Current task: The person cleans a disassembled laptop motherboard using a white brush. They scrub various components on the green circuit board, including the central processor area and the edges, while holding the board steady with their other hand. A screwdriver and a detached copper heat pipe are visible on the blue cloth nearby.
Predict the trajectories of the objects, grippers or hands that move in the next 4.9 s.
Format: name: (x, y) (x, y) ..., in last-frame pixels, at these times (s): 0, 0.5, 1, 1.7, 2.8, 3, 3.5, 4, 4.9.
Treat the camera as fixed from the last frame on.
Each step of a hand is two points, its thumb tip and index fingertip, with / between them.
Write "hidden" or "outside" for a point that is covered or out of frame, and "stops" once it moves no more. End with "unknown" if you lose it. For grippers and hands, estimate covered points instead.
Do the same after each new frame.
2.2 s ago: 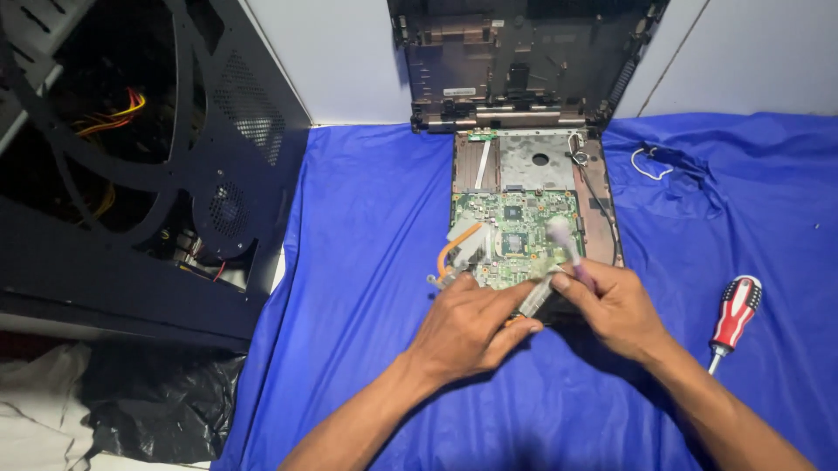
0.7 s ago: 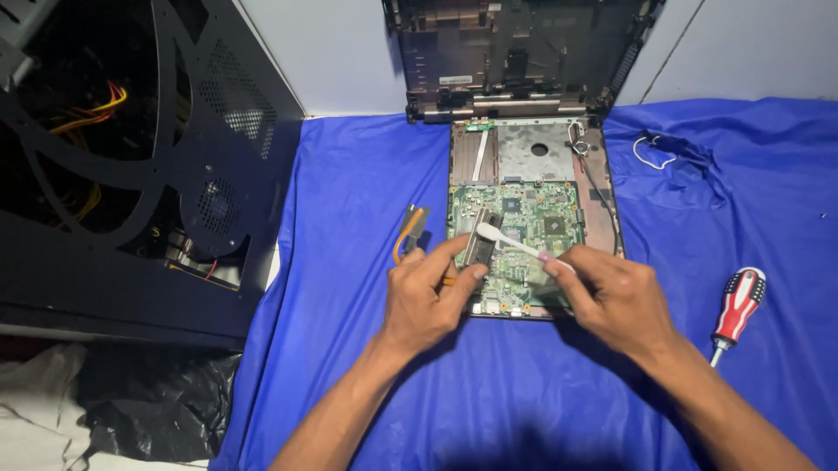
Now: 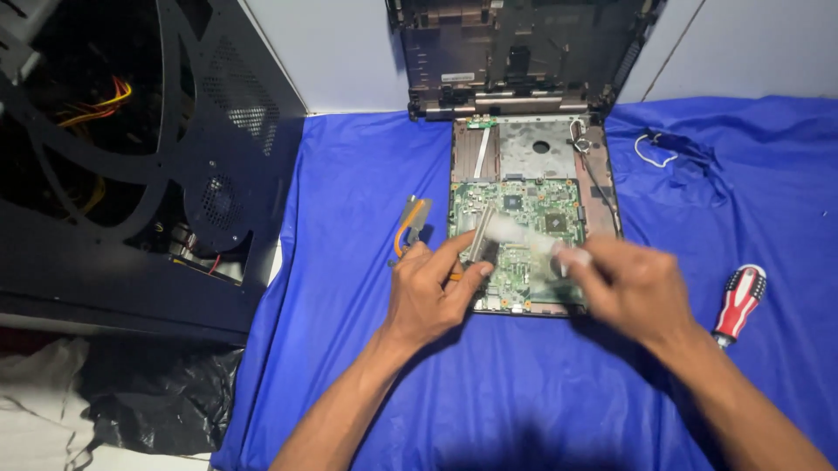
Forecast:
white and pink toothbrush: (545, 245) (540, 242) (538, 249) (543, 237) (531, 251) stops
copper heat pipe with heatsink: (445, 267) (396, 245) (395, 242) (441, 268) (436, 263) (431, 265) (428, 267) (428, 267) (439, 272)
left hand: (484, 264)/(475, 238) (491, 263)/(475, 234) (487, 265)/(475, 235) (485, 268)/(477, 241) (475, 261)/(467, 238) (470, 260)/(463, 238) (465, 259)/(460, 237) (466, 260)/(459, 237) (476, 266)/(469, 243)
right hand: (564, 259)/(592, 282) (561, 257)/(595, 275) (557, 265)/(586, 282) (563, 253)/(581, 274) (556, 268)/(573, 283) (559, 262)/(576, 276) (552, 267)/(565, 279) (547, 269)/(564, 284) (560, 272)/(574, 285)

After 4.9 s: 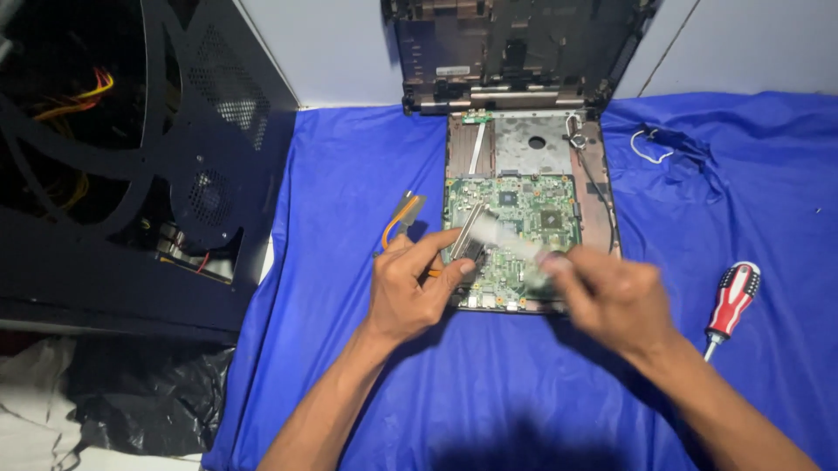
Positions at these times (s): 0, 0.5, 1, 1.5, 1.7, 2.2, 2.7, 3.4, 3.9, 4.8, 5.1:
white and pink toothbrush: (526, 250) (556, 222) (544, 238) (551, 233) (543, 236) (561, 217) (573, 231) (564, 217) (583, 209) (545, 241) (536, 254)
copper heat pipe with heatsink: (432, 270) (434, 268) (413, 242) (412, 241) (391, 232) (389, 232) (476, 214) (476, 227) (484, 250) (463, 250) (459, 246)
left hand: (470, 264)/(462, 240) (470, 264)/(463, 235) (477, 267)/(473, 238) (480, 268)/(476, 238) (479, 263)/(472, 234) (483, 267)/(472, 243) (509, 291)/(523, 269) (472, 262)/(471, 219) (460, 273)/(495, 246) (475, 251)/(499, 249) (472, 252)/(490, 246)
right hand: (553, 269)/(567, 282) (574, 237)/(595, 261) (566, 255)/(582, 275) (573, 251)/(589, 273) (565, 254)/(592, 277) (577, 233)/(610, 259) (556, 264)/(569, 288) (581, 236)/(576, 232) (601, 230)/(572, 256) (563, 253)/(577, 271) (560, 263)/(576, 282)

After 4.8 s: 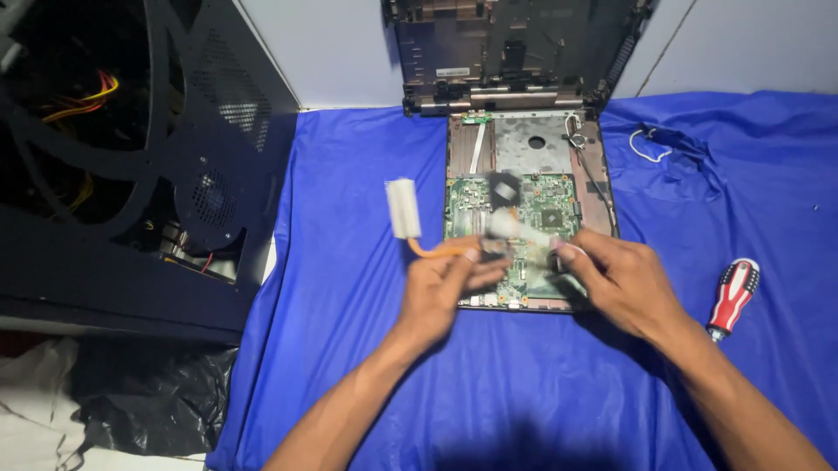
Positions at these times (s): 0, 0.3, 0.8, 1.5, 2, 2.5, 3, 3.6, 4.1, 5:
white and pink toothbrush: (542, 239) (533, 252) (566, 220) (526, 247) (572, 216) (556, 240) (502, 243) (481, 235) (491, 217) (581, 232)
copper heat pipe with heatsink: (461, 249) (457, 245) (459, 251) (470, 283) (388, 227) (401, 252) (363, 247) stops
left hand: (472, 249)/(496, 247) (469, 250)/(487, 244) (468, 249)/(489, 260) (481, 297)/(490, 311) (387, 225)/(398, 227) (409, 249)/(406, 286) (439, 238)/(442, 203) (440, 237)/(441, 200) (440, 239)/(442, 202) (434, 243)/(440, 204)
right hand: (560, 250)/(574, 268) (557, 260)/(572, 280) (590, 232)/(610, 259) (552, 253)/(565, 266) (600, 231)/(595, 220) (586, 249)/(578, 236) (521, 302)/(516, 265) (501, 285)/(492, 261) (523, 238)/(504, 220) (612, 235)/(598, 226)

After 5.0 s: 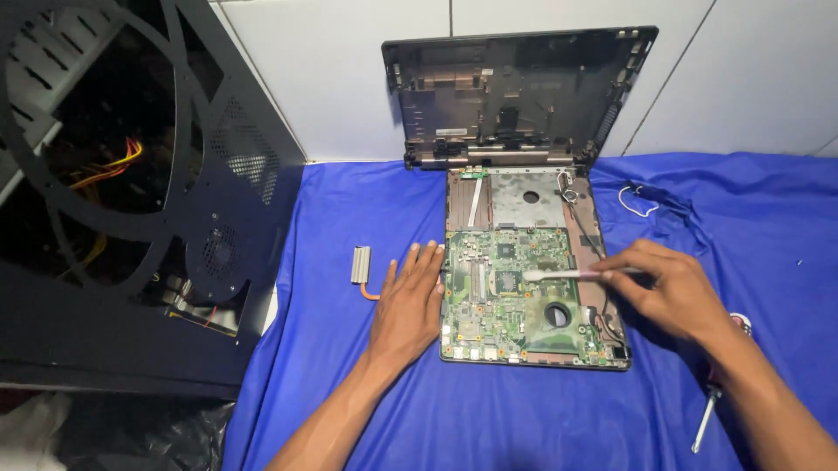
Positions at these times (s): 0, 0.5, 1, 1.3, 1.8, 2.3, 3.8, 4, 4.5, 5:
white and pink toothbrush: (576, 275) (594, 261) (627, 261) (633, 259) (627, 250) (578, 281) (524, 331) (524, 327) (500, 315) (502, 303)
right hand: (605, 278)/(591, 269) (625, 271)/(612, 256) (661, 267)/(646, 255) (664, 265)/(652, 253) (656, 258)/(645, 245) (611, 281)/(599, 274) (557, 328)/(538, 326) (562, 327)/(540, 320) (533, 330)/(523, 325) (532, 311)/(524, 304)

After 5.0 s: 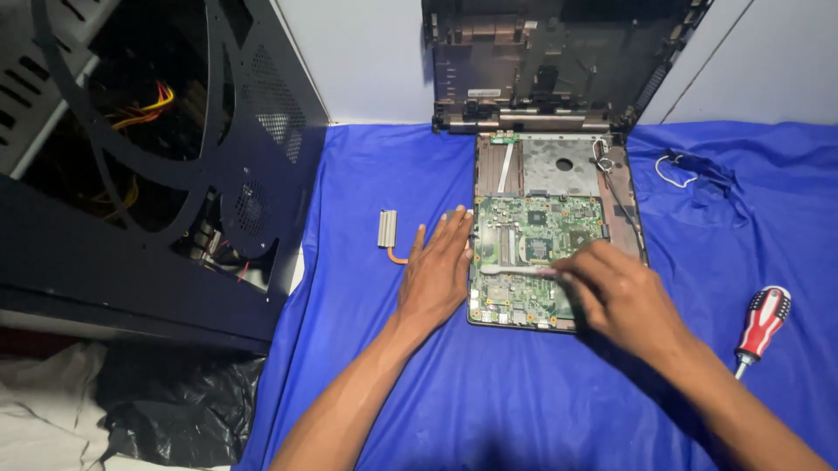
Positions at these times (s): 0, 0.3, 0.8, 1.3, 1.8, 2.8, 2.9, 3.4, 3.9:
white and pink toothbrush: (533, 271) (536, 241) (538, 212) (572, 204) (592, 236) (634, 222) (640, 220) (632, 241) (613, 262)
right hand: (564, 280)/(556, 272) (569, 262)/(554, 248) (581, 229)/(557, 217) (605, 218)/(588, 208) (628, 242)/(604, 232) (673, 235)/(649, 222) (670, 235)/(656, 220) (667, 252)/(650, 239) (651, 268)/(628, 257)

